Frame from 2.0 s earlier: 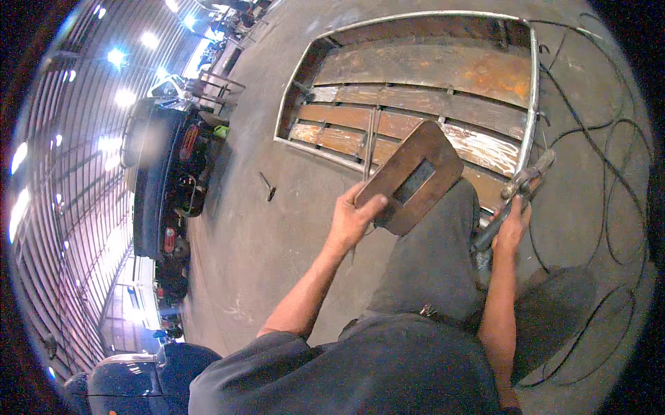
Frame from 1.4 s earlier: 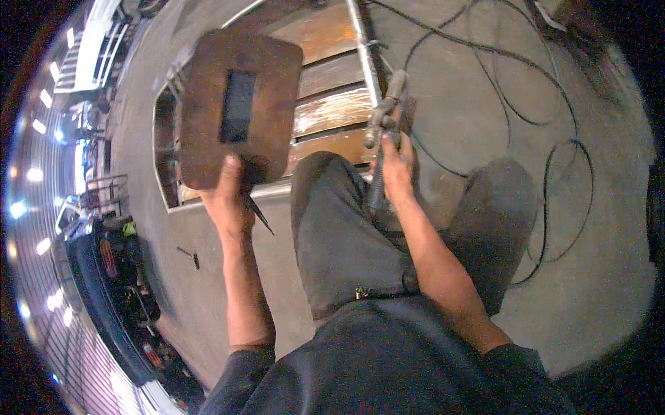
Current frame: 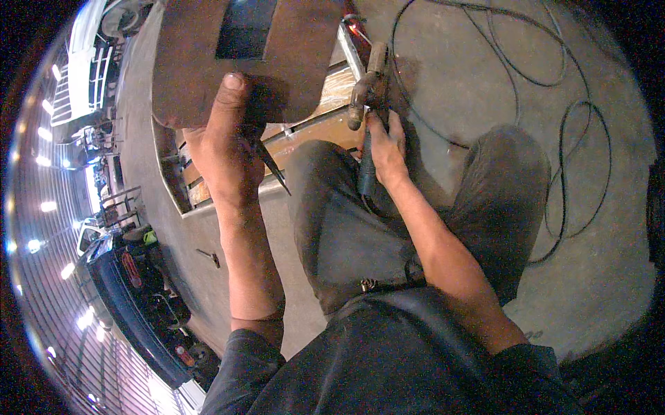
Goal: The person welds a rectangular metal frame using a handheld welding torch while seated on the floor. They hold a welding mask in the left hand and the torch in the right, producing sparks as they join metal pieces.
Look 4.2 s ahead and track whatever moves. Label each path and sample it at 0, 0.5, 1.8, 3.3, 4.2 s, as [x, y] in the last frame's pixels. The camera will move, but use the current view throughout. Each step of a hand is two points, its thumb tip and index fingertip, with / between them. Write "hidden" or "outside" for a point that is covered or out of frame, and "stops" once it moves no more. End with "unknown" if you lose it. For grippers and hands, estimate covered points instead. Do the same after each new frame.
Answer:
brown handheld welding shield: [247, 36] [351, 65] [324, 66] [316, 92] [304, 86]
welding torch (electrode holder): [371, 112] [368, 173] [368, 169] hidden hidden
bunch of welding rods: [268, 161] [291, 187] [291, 192] [262, 219] hidden
left hand: [228, 79]/[238, 72] [324, 113]/[306, 72] [300, 107]/[283, 78] [285, 163]/[271, 105] [284, 150]/[271, 103]

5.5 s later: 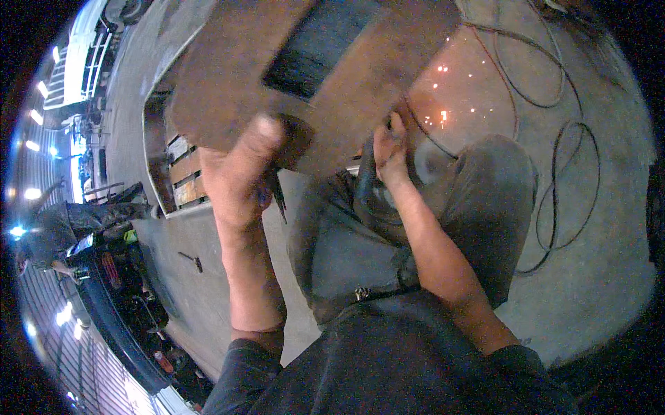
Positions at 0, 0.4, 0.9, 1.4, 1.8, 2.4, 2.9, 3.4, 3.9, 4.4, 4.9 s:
brown handheld welding shield: [315, 57] [361, 73] [364, 72] [360, 69] [351, 72] [259, 45] [242, 35] [258, 33] [368, 56] stops
welding torch (electrode holder): [374, 145] hidden hidden hidden hidden [371, 116] [375, 107] [376, 106] [490, 195] hidden hidden
bunch of welding rods: [276, 192] hidden hidden hidden hidden [265, 176] [266, 165] [269, 161] hidden hidden hidden
left hand: [276, 128]/[263, 96] [331, 136]/[311, 87] [336, 133]/[318, 89] [332, 128]/[311, 82] [325, 132]/[309, 91] [215, 105]/[223, 94] [202, 103]/[225, 91] [213, 91]/[231, 90] [327, 122]/[308, 86] [341, 118]/[320, 79] [339, 119]/[321, 75]
right hand: [372, 122]/[376, 112] [372, 122]/[381, 110] [378, 120]/[379, 111] [371, 123]/[382, 107] [371, 124]/[380, 110] [369, 118]/[366, 119] [373, 107]/[371, 111] [374, 107]/[374, 111] [372, 122]/[383, 105] [373, 116]/[378, 104] [377, 113]/[377, 106]

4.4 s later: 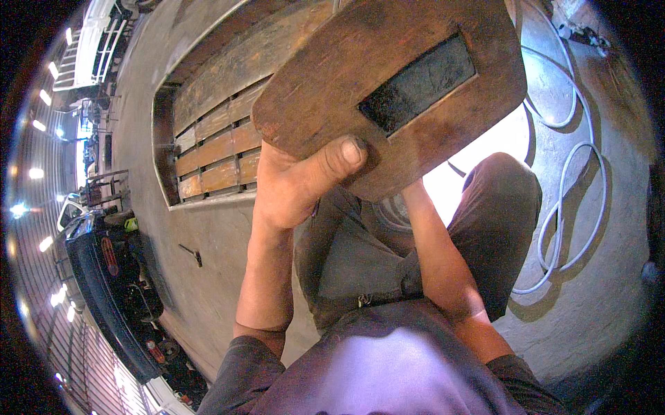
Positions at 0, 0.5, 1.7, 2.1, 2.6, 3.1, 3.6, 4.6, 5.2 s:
brown handheld welding shield: [398, 88] [398, 87] [266, 40] [275, 38] [366, 55] [404, 73] [401, 75] [317, 36] [270, 29]
welding torch (electrode holder): hidden hidden [389, 118] [388, 117] [381, 179] hidden hidden hidden [386, 115]
bunch of welding rods: hidden hidden [279, 178] [287, 173] [307, 179] hidden hidden hidden [278, 164]
left hand: [364, 151]/[344, 105] [361, 151]/[345, 100] [230, 106]/[241, 93] [228, 104]/[243, 91] [299, 111]/[288, 84] [361, 134]/[337, 88] [364, 140]/[345, 85] [305, 95]/[292, 58] [222, 86]/[244, 87]
right hand: [385, 131]/[391, 118] [390, 128]/[390, 120] [388, 118]/[379, 120] [389, 117]/[384, 122] [389, 115]/[383, 111] [394, 114]/[387, 110] [393, 116]/[384, 113] [406, 129]/[401, 133] [388, 114]/[384, 114]

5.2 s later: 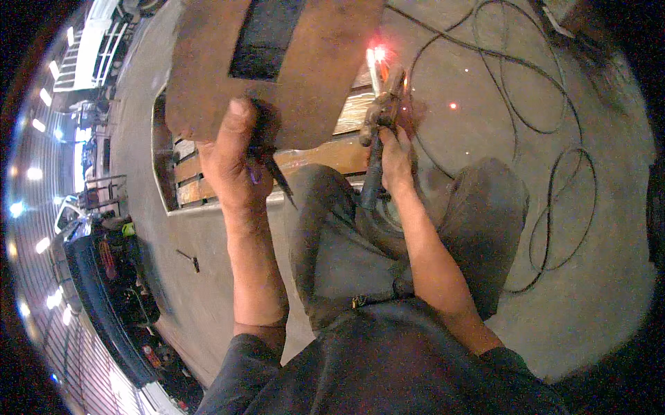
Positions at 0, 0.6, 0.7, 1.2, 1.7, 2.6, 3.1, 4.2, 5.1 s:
brown handheld welding shield: [272, 47] [267, 37] [271, 37] [398, 84] [404, 86] [368, 59] [279, 27] [410, 71] [405, 77]
bunch of welding rods: [277, 176] [282, 174] [285, 173] hidden hidden [312, 182] [291, 161] [329, 169] [300, 157]
left hand: [227, 101]/[247, 102] [217, 96]/[239, 83] [221, 95]/[241, 83] [345, 140]/[325, 97] [365, 141]/[349, 93] [315, 116]/[293, 83] [231, 84]/[250, 76] [366, 122]/[340, 85] [370, 128]/[349, 89]

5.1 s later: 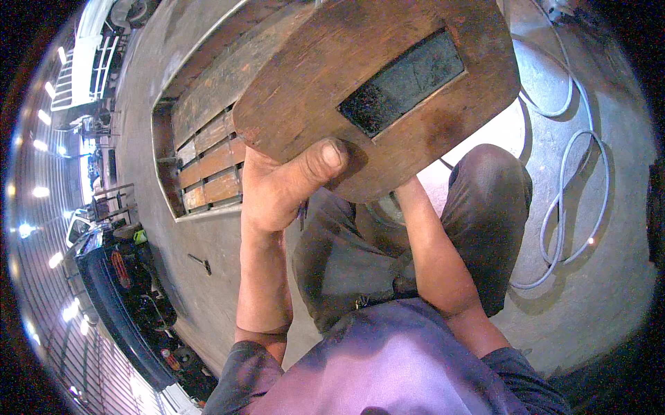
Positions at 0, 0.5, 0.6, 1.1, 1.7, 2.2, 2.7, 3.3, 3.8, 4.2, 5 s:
brown handheld welding shield: [384, 87] [264, 49] [237, 47] [238, 42] [376, 74] [380, 76] [381, 74] [258, 44] [241, 41] [248, 41] [318, 50]
welding torch (electrode holder): hidden [370, 119] [367, 114] [369, 109] hidden hidden hidden [373, 108] [371, 105] [371, 105] hidden
bunch of welding rods: [280, 188] [267, 181] [262, 179] [266, 175] [296, 200] hidden hidden [269, 174] [265, 171] [269, 169] hidden
left hand: [346, 156]/[325, 105] [212, 124]/[216, 95] [191, 123]/[213, 102] [187, 116]/[209, 98] [322, 151]/[308, 109] [336, 145]/[315, 97] [337, 143]/[316, 92] [208, 111]/[220, 94] [188, 111]/[210, 90] [202, 111]/[223, 95] unknown
right hand: [382, 115]/[373, 117] [373, 110]/[365, 117] [371, 112]/[363, 119] [372, 109]/[367, 117] [381, 107]/[374, 110] [380, 107]/[372, 110] [380, 107]/[373, 108] [376, 111]/[370, 114] [375, 104]/[369, 110] [375, 102]/[370, 110] [386, 103]/[377, 107]

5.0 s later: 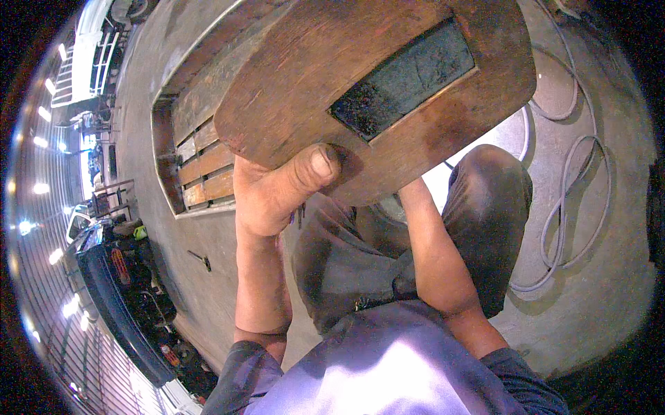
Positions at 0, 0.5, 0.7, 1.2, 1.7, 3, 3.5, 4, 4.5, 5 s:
brown handheld welding shield: [326, 65] [376, 80] [373, 79] [291, 52] [231, 42] [232, 43] [366, 57] [371, 72] [364, 74] [360, 72]
welding torch (electrode holder): hidden hidden hidden [371, 156] [373, 102] [373, 102] hidden hidden hidden hidden
bunch of welding rods: hidden hidden hidden [272, 188] [267, 176] [269, 172] [303, 195] hidden hidden hidden
right hand: [392, 112]/[383, 115] [390, 110]/[382, 113] [390, 111]/[382, 113] [381, 106]/[374, 109] [377, 102]/[370, 109] [377, 99]/[370, 105] [405, 107]/[383, 98] [407, 106]/[388, 101] stops

